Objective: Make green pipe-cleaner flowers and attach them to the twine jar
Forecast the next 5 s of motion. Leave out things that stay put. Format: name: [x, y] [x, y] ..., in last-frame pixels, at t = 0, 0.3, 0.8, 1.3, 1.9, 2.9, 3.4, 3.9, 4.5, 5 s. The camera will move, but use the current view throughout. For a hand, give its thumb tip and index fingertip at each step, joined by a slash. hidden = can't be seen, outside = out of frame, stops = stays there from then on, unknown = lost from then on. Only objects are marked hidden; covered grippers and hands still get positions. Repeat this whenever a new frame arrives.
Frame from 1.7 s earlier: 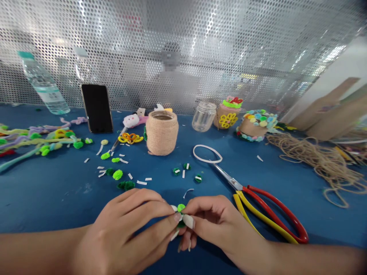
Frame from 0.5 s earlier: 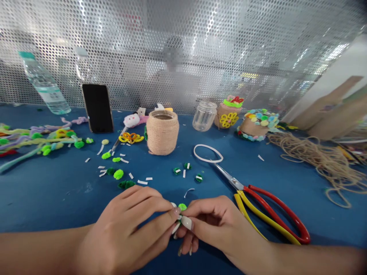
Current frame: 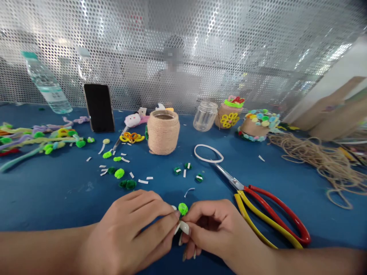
dark green pipe-cleaner coil: [181, 220] [182, 221] [181, 218] [181, 220] [182, 220] [185, 192] [183, 194] [188, 188] [183, 191] [183, 191]
left hand: [173, 224]/[181, 221] [171, 222]/[180, 217] [173, 222]/[181, 221] [174, 232]/[176, 227] [174, 227]/[177, 227] [159, 191]/[158, 204] [160, 190]/[160, 204] [161, 191]/[160, 204] [161, 191]/[162, 205] [160, 193]/[160, 207]
right hand: [173, 239]/[181, 237] [175, 230]/[186, 231] [179, 233]/[184, 238] [181, 234]/[186, 240] [183, 235]/[188, 241] [189, 196]/[185, 192] [185, 199]/[184, 195] [189, 195]/[190, 189] [188, 195]/[186, 195] [188, 195]/[185, 196]

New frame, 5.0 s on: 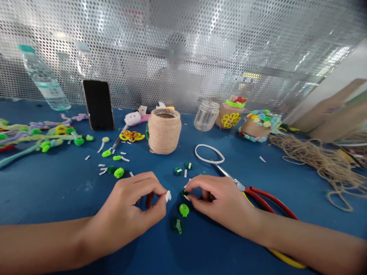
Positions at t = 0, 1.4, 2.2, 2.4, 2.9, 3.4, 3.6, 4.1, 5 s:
dark green pipe-cleaner coil: [185, 192] [168, 180] [174, 198] [175, 198] [179, 197] [180, 200] [181, 200] [181, 199] [180, 196]
left hand: [161, 194]/[161, 208] [163, 182]/[163, 187] [168, 199]/[167, 204] [170, 200]/[168, 205] [173, 197]/[173, 201] [175, 199]/[174, 205] [175, 200]/[174, 205] [173, 196]/[178, 204] [166, 178]/[169, 183]
right hand: [190, 196]/[186, 197] [191, 206]/[169, 183] [186, 206]/[173, 189] [187, 205]/[174, 195] [185, 204]/[182, 198] [184, 205]/[180, 203] [186, 205]/[181, 204] [188, 203]/[183, 202] [191, 200]/[176, 191]

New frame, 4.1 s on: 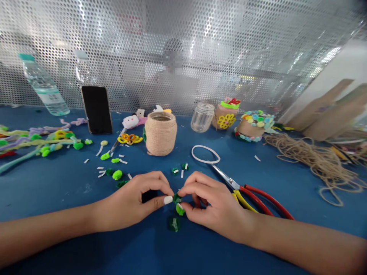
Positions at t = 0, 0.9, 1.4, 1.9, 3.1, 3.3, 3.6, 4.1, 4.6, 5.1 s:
dark green pipe-cleaner coil: [177, 198] [176, 196] [177, 192] [177, 191] [175, 192] stops
dark green pipe-cleaner coil: hidden hidden hidden hidden [190, 183] [186, 193] [178, 217] [175, 222] [176, 217] [179, 218]
left hand: [169, 196]/[173, 203] [162, 179]/[166, 183] [162, 179]/[167, 185] [162, 197]/[175, 192] [159, 200]/[176, 192] [160, 223]/[182, 221] [165, 217]/[176, 222] [159, 222]/[173, 228] [161, 224]/[175, 229] [166, 223]/[175, 225]
right hand: [183, 201]/[179, 200] [187, 199]/[172, 191] [187, 193]/[178, 193] [187, 194]/[178, 193] [189, 188]/[188, 181] [176, 228]/[185, 216] [178, 220]/[178, 202] [176, 223]/[176, 200] [176, 218]/[177, 197] [177, 226]/[186, 198]

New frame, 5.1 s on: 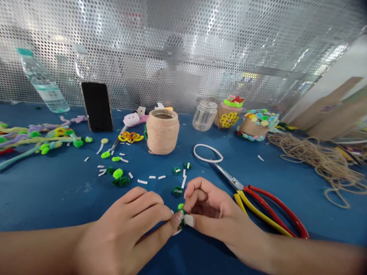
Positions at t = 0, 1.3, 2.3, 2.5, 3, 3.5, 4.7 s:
dark green pipe-cleaner coil: [182, 221] [181, 214] stops
left hand: [169, 226]/[178, 227] [170, 217]/[179, 216] [172, 215]/[178, 219] [173, 216]/[179, 219] [172, 216]/[176, 224] [171, 208]/[177, 218] [169, 207]/[175, 217]
right hand: [181, 229]/[190, 199] [182, 216]/[186, 199] [186, 220]/[187, 209] [184, 218]/[187, 208] [184, 221]/[185, 210] [185, 218]/[187, 207] [186, 218]/[186, 209]

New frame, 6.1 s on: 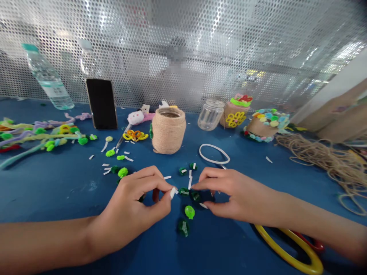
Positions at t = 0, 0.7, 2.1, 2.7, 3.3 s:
left hand: [167, 189]/[173, 199] [166, 176]/[171, 180] [174, 219]/[183, 229] [177, 221]/[179, 232] [184, 231]/[189, 235]
right hand: [206, 202]/[191, 196] [205, 168]/[197, 163] [198, 225]/[185, 224] [198, 220]/[198, 244] [200, 227]/[195, 239]

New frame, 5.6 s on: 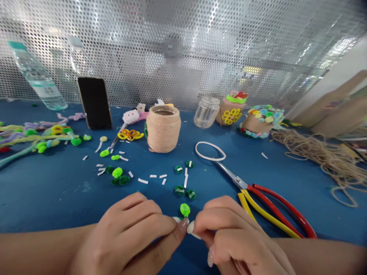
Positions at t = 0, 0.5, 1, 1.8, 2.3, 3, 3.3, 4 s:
left hand: [176, 227]/[183, 237] [178, 221]/[188, 226] [159, 223]/[189, 220] [168, 211]/[185, 217] [173, 212]/[174, 221] [175, 214]/[178, 224] [178, 210]/[176, 221] [169, 215]/[188, 224]
right hand: [210, 230]/[213, 262] [199, 230]/[181, 214] [195, 220]/[180, 218] [193, 221]/[189, 230] [190, 223]/[187, 232] [187, 228]/[188, 233] [190, 238]/[195, 245] [193, 231]/[189, 242]

